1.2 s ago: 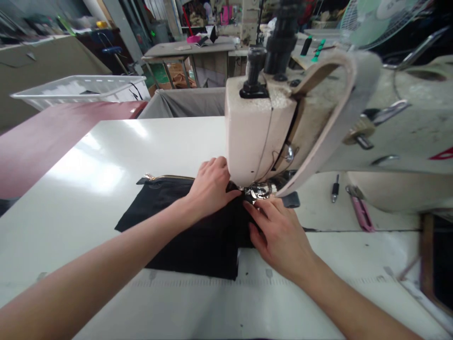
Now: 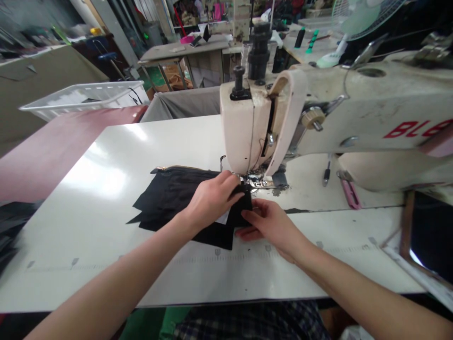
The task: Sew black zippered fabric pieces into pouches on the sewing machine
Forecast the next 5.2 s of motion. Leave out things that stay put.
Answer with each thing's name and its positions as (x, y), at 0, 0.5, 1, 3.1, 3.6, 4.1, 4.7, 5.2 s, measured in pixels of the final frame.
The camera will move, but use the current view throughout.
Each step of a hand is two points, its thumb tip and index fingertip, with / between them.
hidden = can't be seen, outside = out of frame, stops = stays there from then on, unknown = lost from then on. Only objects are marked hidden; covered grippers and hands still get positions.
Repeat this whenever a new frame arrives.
black zippered fabric pouch: (191, 203) (195, 205) (194, 205) (186, 197) (187, 201) (181, 209) (189, 204) (194, 186)
left hand: (244, 194)/(237, 193) (244, 224)/(252, 219) (246, 226)/(251, 223) (249, 209)/(257, 208) (244, 199)/(251, 196) (224, 179)/(225, 184) (233, 207)/(235, 215) (224, 168)/(221, 173)
right hand: (238, 208)/(243, 211) (245, 219)/(243, 223) (252, 225)/(248, 226) unknown

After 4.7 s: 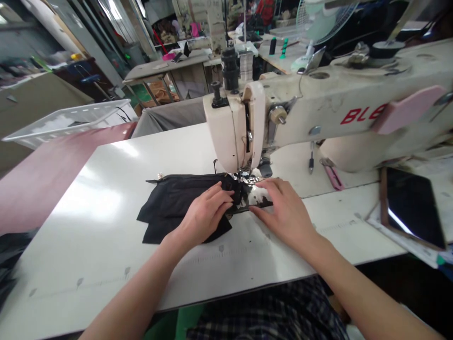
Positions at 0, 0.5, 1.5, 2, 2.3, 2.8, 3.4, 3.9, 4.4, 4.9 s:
black zippered fabric pouch: (188, 205) (191, 189) (188, 205) stops
left hand: (229, 202)/(232, 209) (217, 168)/(215, 174) (234, 212)/(237, 216) (237, 218)/(241, 219) (238, 217)/(240, 217) (240, 217)/(243, 217) (242, 217)/(243, 216) (241, 217)/(242, 217) (237, 211)/(243, 213) (237, 212)/(242, 213)
right hand: (255, 203)/(256, 185) (249, 196)/(242, 196) (247, 191)/(253, 194) (254, 192)/(260, 192) (250, 187)/(250, 191) (255, 206)/(252, 190) (253, 211)/(243, 192) (253, 211)/(239, 193) (253, 212)/(241, 194) (262, 217)/(243, 198)

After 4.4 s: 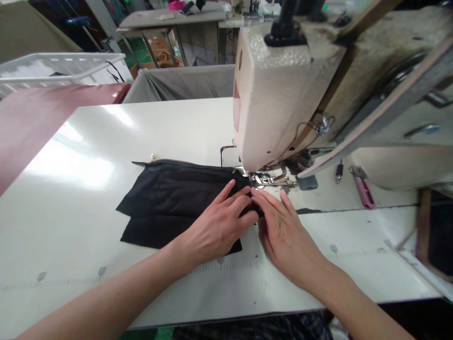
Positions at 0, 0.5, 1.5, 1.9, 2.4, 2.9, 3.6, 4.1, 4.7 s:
black zippered fabric pouch: (183, 204) (184, 204) (185, 203) (185, 202) (188, 200) (189, 201) stops
left hand: (245, 218)/(251, 220) (244, 218)/(250, 220) (244, 211)/(254, 208) (245, 212)/(252, 213) (257, 218)/(255, 221) (253, 216)/(259, 212) (250, 203)/(258, 204) (248, 219)/(260, 208) (250, 227)/(261, 218)
right hand: (264, 222)/(253, 197) (274, 228)/(254, 202) (269, 218)/(251, 197) (276, 217)/(257, 200) (285, 229)/(267, 216) (277, 243)/(259, 221) (264, 239)/(251, 218) (265, 239)/(252, 223) (265, 241)/(251, 224)

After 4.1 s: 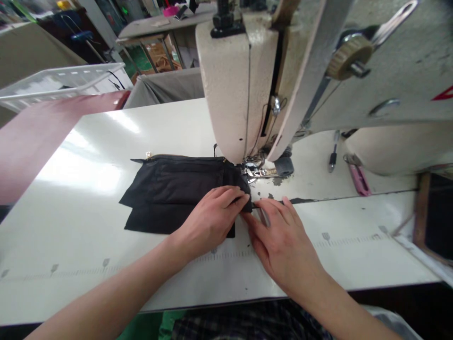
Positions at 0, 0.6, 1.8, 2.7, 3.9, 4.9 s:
black zippered fabric pouch: (184, 194) (185, 194) (184, 195) (183, 180) (180, 180) (177, 179)
left hand: (239, 210)/(250, 199) (239, 216)/(251, 209) (241, 220)/(250, 216) (233, 205)/(244, 201) (235, 184)/(238, 191) (238, 192)/(246, 191)
right hand: (255, 229)/(244, 215) (255, 230)/(243, 215) (263, 233)/(249, 212) (257, 218)/(243, 200) (240, 194)/(242, 197) (239, 192)/(241, 201)

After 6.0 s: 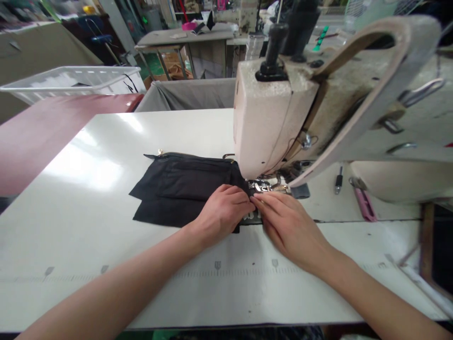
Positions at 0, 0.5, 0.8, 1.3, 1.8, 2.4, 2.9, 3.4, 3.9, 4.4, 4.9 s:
black zippered fabric pouch: (191, 189) (192, 187) (192, 180) (192, 173) (191, 227) (255, 257) (214, 263) (189, 247) (192, 249) stops
left hand: (254, 208)/(254, 211) (248, 207)/(252, 208) (247, 203)/(251, 203) (244, 186)/(247, 189) (210, 174)/(205, 175) (237, 277)/(246, 245) (184, 221)/(195, 189) (224, 272)/(236, 221) (241, 206)/(249, 201) (255, 207)/(261, 205) (254, 204)/(258, 207)
right hand: (268, 216)/(252, 198) (268, 219)/(252, 202) (267, 217)/(255, 200) (268, 218)/(256, 199) (268, 216)/(257, 202) (273, 215)/(261, 203) (272, 213)/(261, 204) (263, 250)/(248, 236) (253, 221)/(249, 205) (257, 218)/(252, 201) (258, 208)/(253, 202)

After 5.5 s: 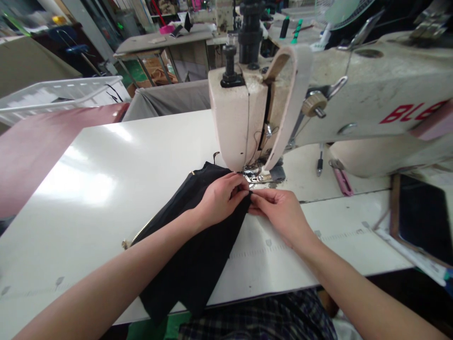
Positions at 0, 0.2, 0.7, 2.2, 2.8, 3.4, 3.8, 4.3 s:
black zippered fabric pouch: (191, 241) (191, 240) (192, 239) (211, 250) (212, 244) (202, 236) (205, 241) (206, 243)
left hand: (245, 192)/(247, 193) (245, 191)/(248, 192) (243, 189)/(245, 190) (235, 180)/(233, 182) (227, 197)/(228, 180) (228, 295)/(243, 275) (229, 310)/(244, 295) (231, 335)/(247, 307)
right hand: (249, 195)/(245, 192) (249, 195)/(245, 194) (246, 196)/(245, 195) (246, 212)/(238, 185) (255, 227)/(253, 205) (230, 297)/(222, 284) (232, 310)/(222, 307) (240, 317)/(229, 315)

